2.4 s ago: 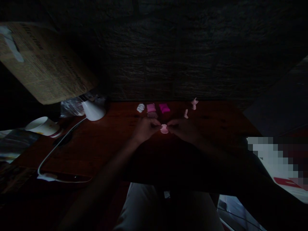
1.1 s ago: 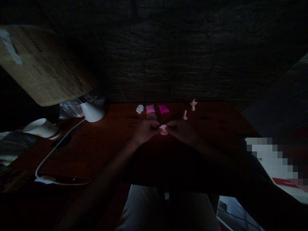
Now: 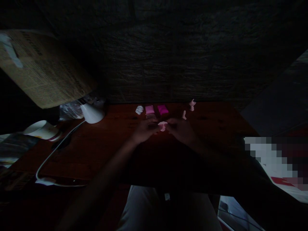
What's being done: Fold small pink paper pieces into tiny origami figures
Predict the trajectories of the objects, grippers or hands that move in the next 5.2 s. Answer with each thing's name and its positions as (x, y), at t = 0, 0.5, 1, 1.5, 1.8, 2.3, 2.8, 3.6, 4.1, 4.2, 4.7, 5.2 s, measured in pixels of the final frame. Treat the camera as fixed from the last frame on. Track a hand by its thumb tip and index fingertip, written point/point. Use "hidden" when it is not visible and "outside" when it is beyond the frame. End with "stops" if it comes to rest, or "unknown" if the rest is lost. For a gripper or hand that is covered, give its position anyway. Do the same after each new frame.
small pale pink folded piece: (163, 123) (166, 119) (167, 119) (165, 118) (163, 118) (164, 120) (166, 117) (166, 116) (166, 120) (166, 124) (166, 126) (166, 121)
round pink disc: (162, 128) (164, 121) (164, 120) (162, 120) (161, 121) (161, 122) (162, 121) (162, 119) (164, 123) (165, 126) stops
left hand: (164, 127)/(162, 125) (163, 127)/(164, 116) (163, 121)/(164, 114) (161, 118)/(162, 115) (161, 117)/(162, 115) (163, 118)/(163, 119) (162, 116)/(162, 118) (160, 116)/(161, 119) (159, 116)/(161, 123) (155, 117)/(157, 119) (156, 117)/(155, 116) (165, 128)/(165, 128)
right hand: (166, 124)/(163, 126) (167, 120)/(164, 118) (167, 119)/(164, 118) (168, 119)/(164, 114) (165, 117)/(163, 115) (163, 119)/(163, 116) (161, 121)/(163, 115) (165, 119)/(162, 119) (165, 122)/(163, 122) (165, 125)/(162, 125) (166, 127)/(162, 129) (166, 123)/(165, 127)

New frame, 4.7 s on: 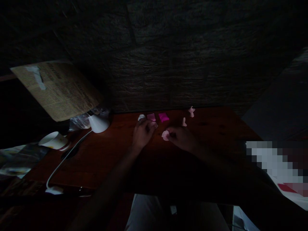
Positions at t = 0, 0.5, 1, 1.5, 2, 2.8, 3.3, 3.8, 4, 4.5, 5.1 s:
small pale pink folded piece: (167, 133) (166, 129) (170, 123) (167, 127) (168, 128) (165, 132) (163, 130) (170, 120) (167, 124) (165, 126) (164, 130)
pale pink rectangular piece: (153, 124) (153, 124) (153, 124) (153, 126) (164, 123) (161, 124) (161, 124) (147, 122) (149, 124) (145, 125) (145, 125)
left hand: (157, 126)/(156, 125) (166, 136)/(166, 136) (164, 134)/(164, 132) (154, 129)/(154, 123) (164, 129)/(165, 127) (165, 129)/(159, 125) (163, 124)/(163, 121) (143, 119)/(143, 121) (147, 123)/(147, 118) (163, 126)/(165, 121) (166, 132)/(167, 125)
right hand: (167, 135)/(163, 137) (167, 131)/(167, 135) (168, 124)/(168, 125) (167, 128)/(165, 129) (166, 128)/(167, 126) (163, 128)/(166, 127) (166, 125)/(167, 125) (170, 122)/(171, 119) (166, 126)/(167, 122) (165, 126)/(165, 123) (165, 129)/(163, 127)

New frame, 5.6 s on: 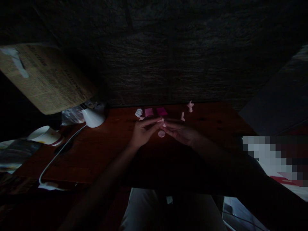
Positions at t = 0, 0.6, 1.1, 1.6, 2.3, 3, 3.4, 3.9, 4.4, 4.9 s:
left hand: (162, 125)/(163, 119) (159, 120)/(158, 118) (164, 123)/(167, 122) (166, 131)/(167, 118) (158, 118)/(164, 116) (160, 119)/(164, 116) (160, 118)/(162, 114) (163, 120)/(163, 122) (166, 123)/(166, 123) (163, 122)/(161, 122)
right hand: (164, 122)/(162, 120) (162, 123)/(160, 122) (162, 121)/(161, 121) (161, 121)/(159, 123) (159, 122)/(155, 124) (159, 120)/(156, 122) (160, 122)/(159, 121) (157, 128)/(157, 125) (161, 124)/(161, 124) (163, 122)/(161, 120)

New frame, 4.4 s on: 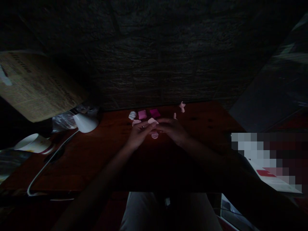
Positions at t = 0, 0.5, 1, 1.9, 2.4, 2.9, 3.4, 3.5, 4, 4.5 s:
left hand: (157, 124)/(158, 123) (154, 123)/(153, 123) (153, 122)/(152, 120) (154, 124)/(153, 122) (154, 124)/(154, 123) (154, 124)/(153, 120) (153, 124)/(152, 121) (153, 123)/(152, 122) stops

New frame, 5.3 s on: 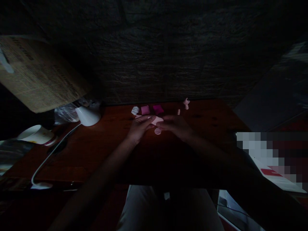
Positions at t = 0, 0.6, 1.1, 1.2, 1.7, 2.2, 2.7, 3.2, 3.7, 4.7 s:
right hand: (156, 124)/(157, 123) (158, 124)/(159, 123) (158, 122)/(159, 121) (158, 123)/(158, 120) (158, 116)/(158, 119) (158, 117)/(157, 120) (158, 123)/(157, 122) (158, 124)/(158, 125) (158, 124)/(159, 125) (159, 119)/(158, 121)

